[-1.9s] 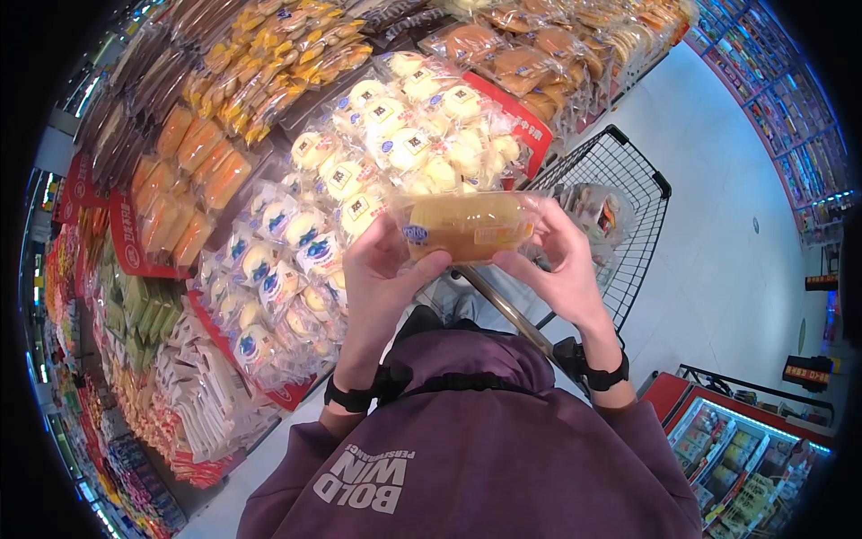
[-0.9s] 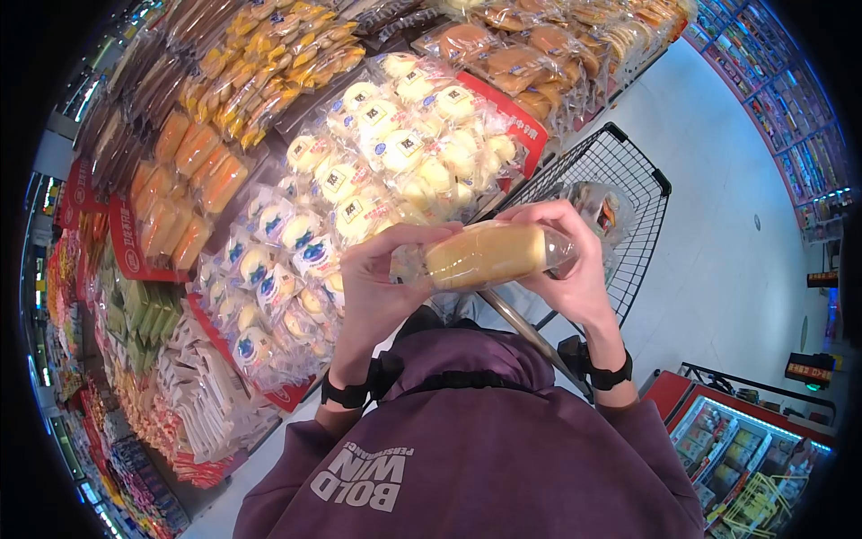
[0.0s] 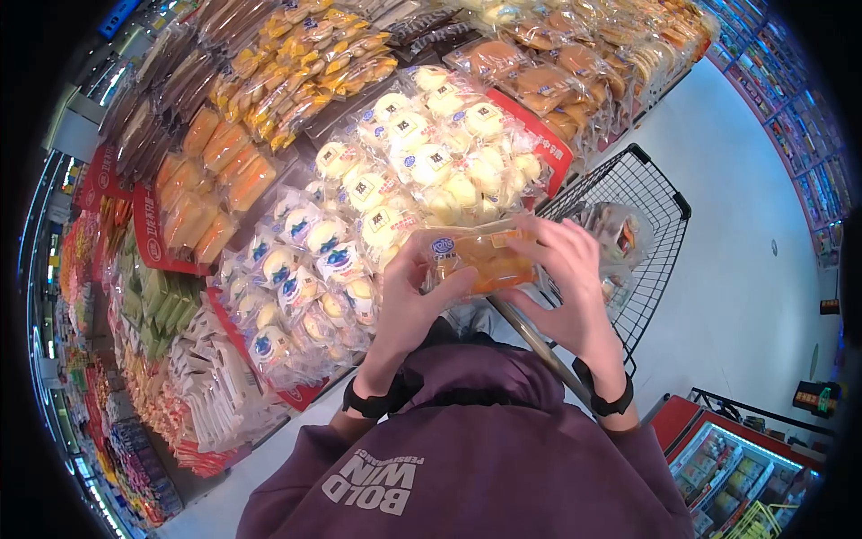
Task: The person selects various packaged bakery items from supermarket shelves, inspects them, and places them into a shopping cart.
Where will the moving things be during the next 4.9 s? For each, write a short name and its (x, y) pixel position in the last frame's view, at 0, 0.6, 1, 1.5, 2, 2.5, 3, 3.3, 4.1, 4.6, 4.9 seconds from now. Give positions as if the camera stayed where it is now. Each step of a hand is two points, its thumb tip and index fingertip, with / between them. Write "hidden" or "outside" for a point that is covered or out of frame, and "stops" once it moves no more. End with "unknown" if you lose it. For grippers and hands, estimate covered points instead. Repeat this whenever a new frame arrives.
orange rectangular cake in clear wrapper: (481, 257) (415, 251) (307, 211) (229, 181) (226, 180) (224, 177) (236, 169) stops
black wire shopping cart: (620, 249) (620, 249) (620, 249) (620, 249) (620, 249) (620, 249) (620, 249) (620, 249) (600, 261) (601, 261) (599, 250)
left hand: (471, 273)/(459, 236) (344, 266)/(367, 242) (279, 299)/(291, 281) (264, 315)/(281, 304) (256, 312)/(272, 302) (270, 311)/(286, 302) (319, 309)/(325, 296) (417, 313)/(421, 297) (525, 310)/(519, 298) (531, 297)/(523, 285) (530, 299)/(520, 287)
right hand: (513, 294)/(517, 241) (429, 281)/(403, 218) (307, 233)/(268, 192) (232, 188)/(208, 172) (239, 200)/(194, 186) (239, 201)/(193, 177) (314, 218)/(293, 188) (494, 266)/(495, 253) (554, 296)/(553, 291) (605, 239)/(601, 239) (638, 232)/(632, 231)

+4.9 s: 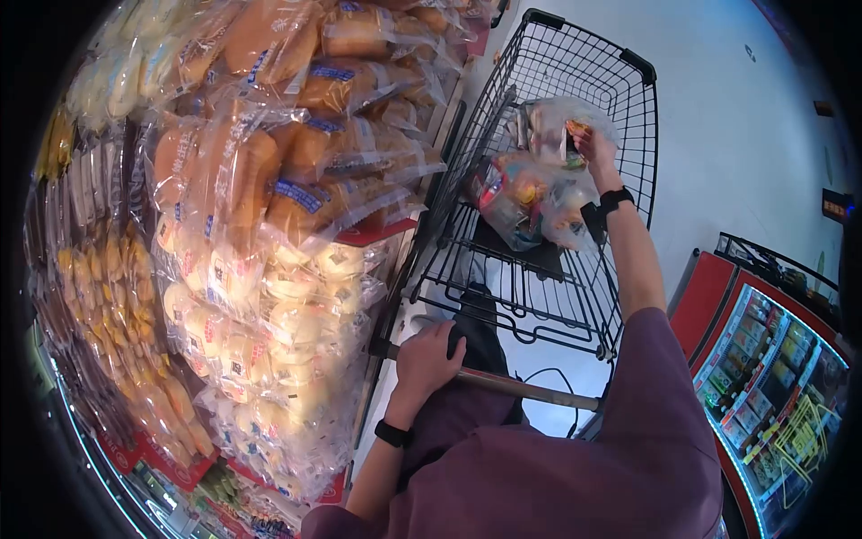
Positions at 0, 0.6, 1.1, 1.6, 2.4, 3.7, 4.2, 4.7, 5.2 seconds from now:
blueberry cake packet: hidden hidden (581, 144) (506, 322) (282, 514) (276, 517) (272, 519) (271, 523) (294, 525)
black wire shopping cart: (541, 195) (525, 197) (521, 220) (525, 252) stops
left hand: (463, 341)/(449, 323) (459, 340)/(446, 323) (459, 344)/(446, 329) (460, 356)/(451, 352) (273, 519)/(275, 499) (265, 518)/(277, 503) (271, 522)/(278, 511) (265, 517)/(270, 512) (303, 529)/(289, 515)
right hand: (591, 126)/(582, 127) (589, 111)/(581, 115) (594, 130)/(587, 132) (553, 338)/(552, 351) (293, 527)/(261, 494) (261, 513)/(253, 507) (291, 528)/(257, 520) (288, 526)/(247, 525) (311, 529)/(255, 514)

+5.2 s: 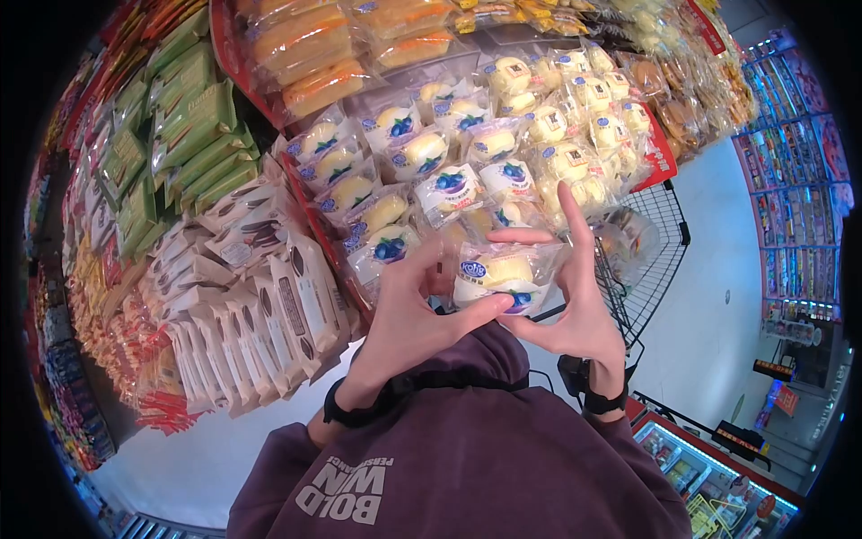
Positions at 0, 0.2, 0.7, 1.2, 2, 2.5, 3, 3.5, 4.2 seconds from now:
blueberry cake packet: (502, 279) (508, 290) (533, 326) (535, 324) (538, 320) (538, 318) (544, 329) (540, 330) (558, 318)
blueberry cake packet: (508, 178) (508, 178) (508, 180) (503, 174) (502, 173) (499, 160) (504, 164) stops
blueberry cake packet: (448, 191) (448, 191) (448, 191) (448, 191) (448, 191) (448, 191) (444, 192) (433, 182) (444, 172)
left hand: (504, 298)/(478, 266) (497, 315)/(471, 278) (516, 343)/(494, 314) (518, 344)/(493, 317) (523, 336)/(497, 311) (523, 337)/(503, 304) (529, 347)/(507, 312) (523, 347)/(501, 321) (542, 332)/(520, 303)
right hand: (505, 310)/(548, 188) (557, 269)/(538, 203) (517, 201)/(506, 164) (514, 194)/(497, 157) (504, 190)/(502, 157) (485, 184)/(482, 149) (460, 215)/(429, 167) (445, 206)/(435, 166) (564, 190)/(536, 178)

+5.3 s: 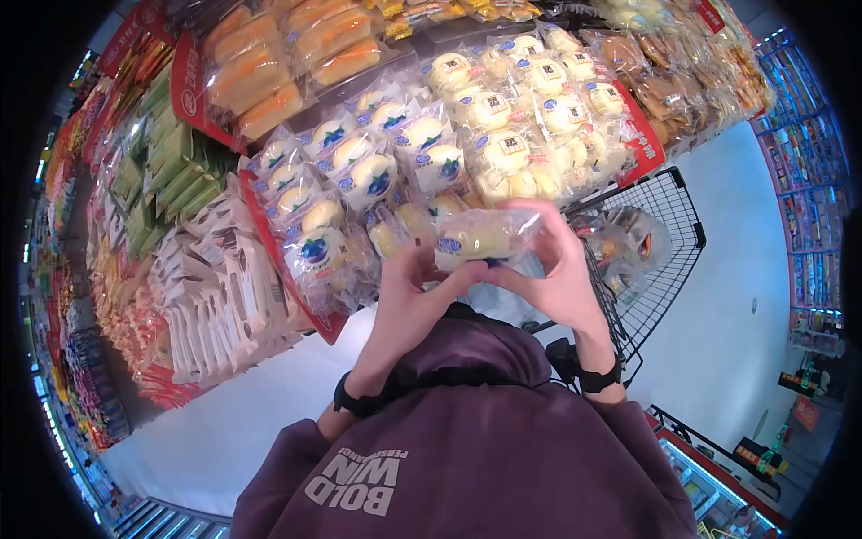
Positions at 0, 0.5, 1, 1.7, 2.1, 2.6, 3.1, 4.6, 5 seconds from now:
blueberry cake packet: (482, 239) (492, 247) (475, 245) (383, 198) (383, 199) (381, 198) (375, 201) (388, 199) (388, 199)
blueberry cake packet: (317, 252) (317, 252) (317, 252) (317, 252) (320, 248) (316, 234) stops
black wire shopping cart: (626, 263) (626, 263) (626, 263) (626, 263) (626, 263) (626, 263) (626, 263) (626, 263) (647, 256)
left hand: (475, 271)/(470, 244) (489, 277)/(484, 252) (470, 274)/(468, 256) (330, 275)/(307, 236) (329, 266)/(303, 232) (331, 250)/(302, 218) (327, 249)/(314, 206) (476, 356)/(485, 340) (556, 340)/(565, 323)
right hand: (487, 270)/(498, 207) (500, 275)/(511, 221) (485, 273)/(494, 219) (405, 200)/(379, 172) (399, 216)/(368, 186) (398, 213)/(367, 186) (385, 215)/(351, 192) (584, 292)/(585, 292) (581, 297)/(580, 296)

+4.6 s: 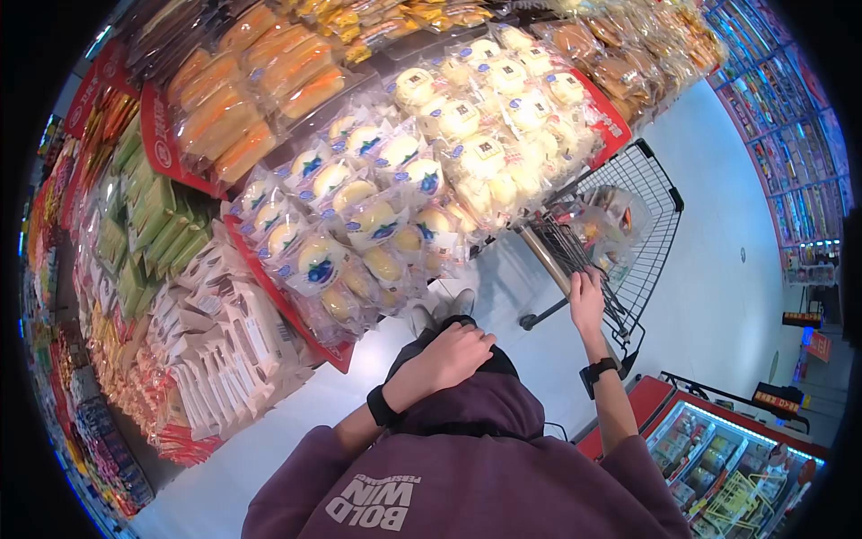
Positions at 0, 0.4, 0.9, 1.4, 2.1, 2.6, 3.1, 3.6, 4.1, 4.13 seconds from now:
round yellow cake in clear and light-blue wrapper: hidden hidden hidden hidden hidden hidden hidden (612, 260) (625, 239) (625, 239)
black wire shopping cart: (606, 240) (653, 223) (662, 215) (642, 214) (635, 211) (643, 214) (635, 218) (632, 220) (624, 229) (624, 229)
left hand: (486, 357)/(491, 340) (560, 326)/(565, 309) (578, 251)/(572, 251) (569, 246)/(567, 246) (568, 246)/(571, 245) (572, 242)/(571, 245) (571, 243)/(573, 244) (581, 242)/(575, 244) (604, 220)/(598, 228) (609, 220)/(603, 227)
right hand: (576, 276)/(577, 276) (574, 281)/(573, 280) (622, 242)/(618, 241) (593, 265)/(594, 266) (589, 255)/(595, 263) (604, 251)/(593, 259) (597, 251)/(597, 254) (619, 252)/(614, 255) (632, 239)/(625, 227) (631, 241)/(624, 225)

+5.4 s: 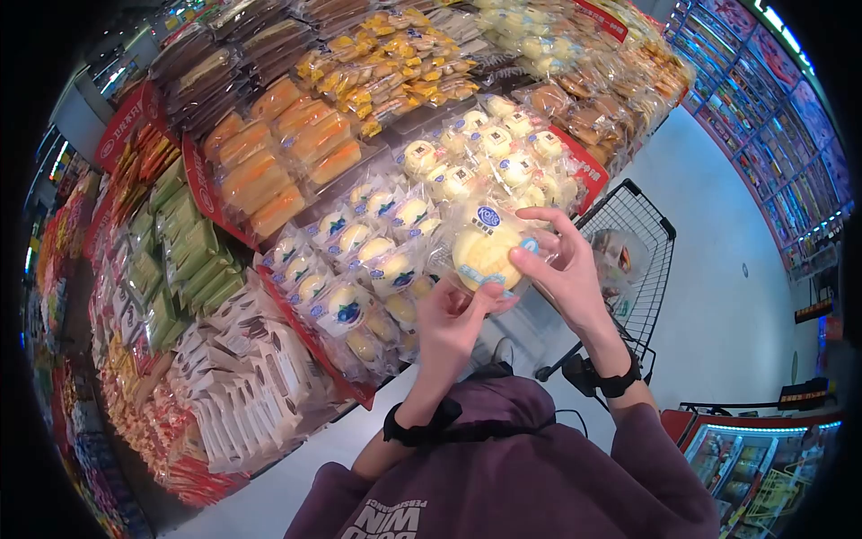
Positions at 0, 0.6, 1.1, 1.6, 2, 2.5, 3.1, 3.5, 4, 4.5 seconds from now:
round yellow cake in clear and light-blue wrapper: (488, 251) (501, 254) (556, 256) (607, 200) (630, 192) (660, 202) (672, 183) (677, 154) (690, 148) (679, 142)
black wire shopping cart: (617, 269) (617, 269) (617, 269) (625, 260) (634, 251) (648, 242) (658, 222) (663, 209) (674, 200) (681, 190)
left hand: (497, 289)/(492, 271) (520, 304)/(514, 275) (563, 267)/(545, 254) (615, 204)/(596, 192) (637, 199)/(626, 190) (664, 209)/(659, 201) (679, 190)/(669, 180) (685, 166)/(676, 153) (692, 158)/(690, 139) (674, 132)/(671, 138)
right hand: (512, 253)/(516, 216) (515, 270)/(534, 209) (596, 243)/(597, 209) (578, 336)/(574, 314) (595, 324)/(587, 305) (622, 298)/(615, 279) (644, 274)/(641, 261) (651, 261)/(651, 252) (653, 241)/(652, 235) (666, 202)/(661, 205)

